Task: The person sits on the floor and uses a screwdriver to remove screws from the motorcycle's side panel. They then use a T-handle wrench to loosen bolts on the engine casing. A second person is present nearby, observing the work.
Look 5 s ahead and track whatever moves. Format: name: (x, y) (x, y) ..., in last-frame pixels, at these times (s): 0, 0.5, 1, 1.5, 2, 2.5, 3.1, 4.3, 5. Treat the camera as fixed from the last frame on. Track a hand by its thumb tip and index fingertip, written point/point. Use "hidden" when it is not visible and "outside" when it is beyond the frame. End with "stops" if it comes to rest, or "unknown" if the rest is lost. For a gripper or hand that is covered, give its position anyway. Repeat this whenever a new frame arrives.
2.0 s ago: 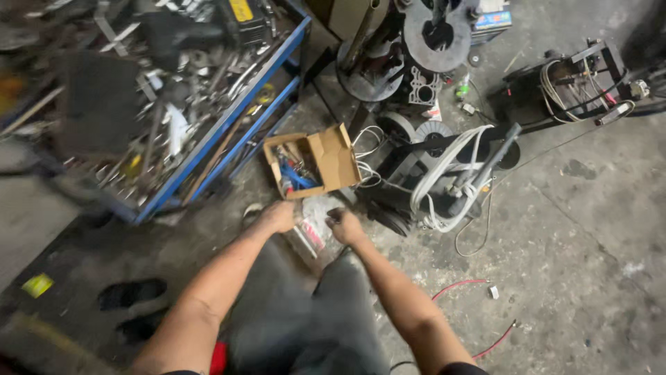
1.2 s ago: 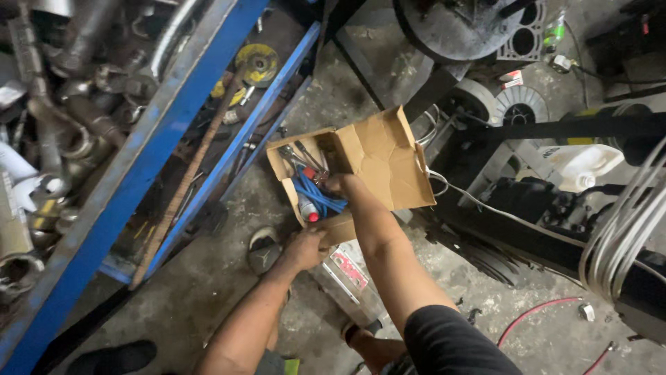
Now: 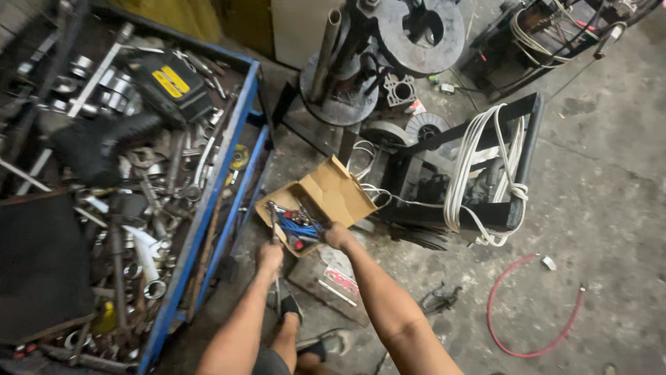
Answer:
steel T-handle wrench: (276, 255) (331, 299) (357, 290) (317, 149) (270, 16) (273, 41) (306, 53) outside outside
steel T-handle wrench: hidden hidden hidden hidden outside outside (263, 52) outside outside
left hand: (280, 238)/(282, 247) (315, 251)/(319, 251) (335, 210)/(330, 209) (251, 51)/(246, 51) outside outside (275, 116)/(275, 109) (630, 353)/(633, 350) outside
right hand: (321, 232)/(323, 231) (337, 337)/(334, 313) (387, 352)/(370, 329) (330, 190)/(320, 179) (275, 58)/(272, 57) (282, 77)/(278, 77) (366, 88)/(317, 88) outside outside

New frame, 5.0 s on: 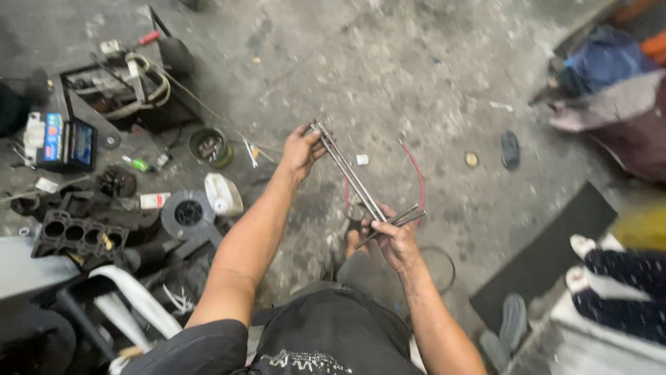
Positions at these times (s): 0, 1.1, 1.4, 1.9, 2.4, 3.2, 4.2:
steel T-handle wrench: (355, 177) outside outside outside outside outside outside
steel T-handle wrench: (351, 179) outside outside outside outside outside outside
left hand: (317, 133)/(316, 122) outside outside outside outside outside outside
right hand: (377, 224)/(371, 202) outside outside outside outside outside outside

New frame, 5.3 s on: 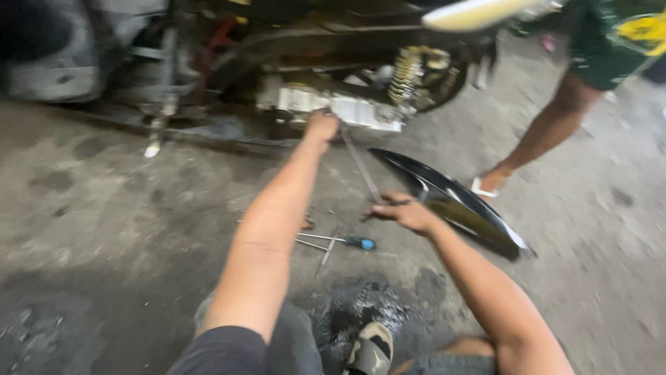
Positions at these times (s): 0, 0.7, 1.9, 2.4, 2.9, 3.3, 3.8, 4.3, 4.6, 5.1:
steel T-handle wrench: (359, 167) (385, 156) (396, 161) (399, 157) stops
left hand: (342, 118)/(338, 114) (372, 146)/(367, 138) (330, 107)/(328, 104) (318, 104)/(319, 103) (321, 109)/(320, 106) (332, 112)/(326, 106) (395, 186)/(387, 197) (402, 186)/(405, 191) (410, 172)/(402, 176) (405, 167)/(403, 170)
right hand: (381, 207)/(373, 199) (392, 202)/(385, 194) (393, 198)/(393, 190) (396, 199)/(396, 189) (404, 196)/(395, 186) (395, 196)/(395, 187) (396, 198)/(392, 190) (405, 201)/(411, 184) (401, 198)/(410, 181) (396, 202)/(398, 211)

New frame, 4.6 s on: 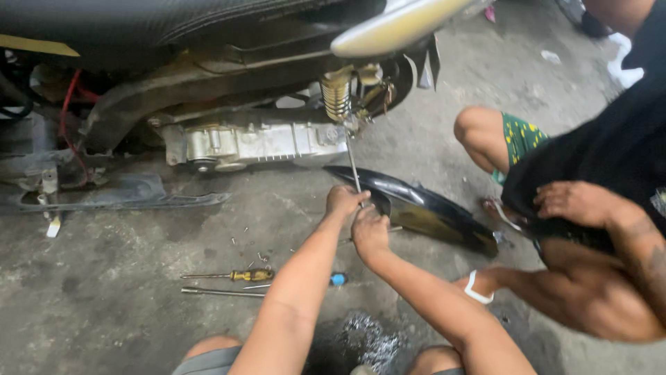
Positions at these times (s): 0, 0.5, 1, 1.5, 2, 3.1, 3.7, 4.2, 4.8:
left hand: (368, 196)/(362, 200) (362, 192)/(360, 195) (364, 193)/(359, 186) (369, 192)/(363, 193) (362, 188)/(364, 189) (360, 188)/(357, 190) (364, 184)/(360, 181) (360, 185)/(362, 182) (367, 186)/(362, 186)
right hand: (364, 228)/(370, 207) (359, 235)/(364, 242) (368, 236)/(372, 234) (384, 229)/(388, 225) (390, 204)/(383, 205) (360, 228)/(367, 230) (362, 228)/(366, 224) (367, 226)/(371, 234) (367, 221)/(369, 217)

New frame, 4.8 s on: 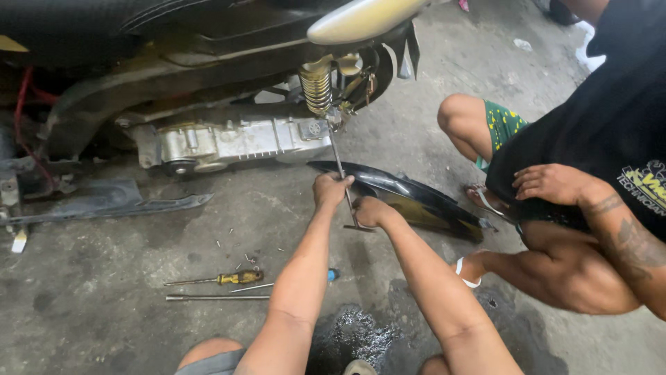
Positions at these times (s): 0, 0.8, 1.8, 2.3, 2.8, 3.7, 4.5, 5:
steel T-handle wrench: (341, 172) (340, 176) (340, 177) (343, 176) (345, 177) (334, 176) (338, 181) (216, 301)
small steel bolt: hidden hidden hidden hidden hidden hidden (346, 153) (282, 245)
left hand: (350, 178)/(345, 178) (343, 174)/(341, 176) (343, 175)/(342, 174) (347, 175)/(340, 170) (344, 174)/(340, 167) (334, 170)/(338, 168) (327, 201)/(331, 201) (221, 283)/(221, 278)
right hand: (353, 213)/(355, 209) (336, 204)/(338, 207) (339, 208)/(343, 207) (336, 212)/(350, 213) (340, 205)/(343, 202) (335, 129)/(331, 128) (345, 151)/(341, 155) (290, 236)/(292, 232)

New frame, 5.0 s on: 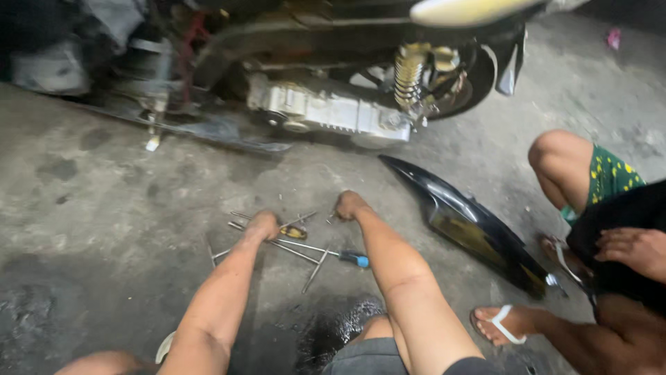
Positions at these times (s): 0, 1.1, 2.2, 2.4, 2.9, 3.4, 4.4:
steel T-handle wrench: (262, 234) (217, 251) stops
long gray plastic side panel: (179, 123) (179, 123) (179, 123) (179, 123) (184, 114) (192, 116) (187, 132)
left hand: (271, 229)/(272, 226) (272, 131)/(274, 124) (303, 173)/(303, 171) (318, 142)/(313, 130) (256, 231)/(247, 220) (249, 218)/(248, 206) (264, 190)/(266, 181)
right hand: (340, 212)/(344, 210) (346, 207)/(349, 202) (335, 207)/(337, 201) (322, 196)/(325, 192) (315, 195)/(320, 190) (302, 194)/(305, 189) (332, 208)/(334, 203)

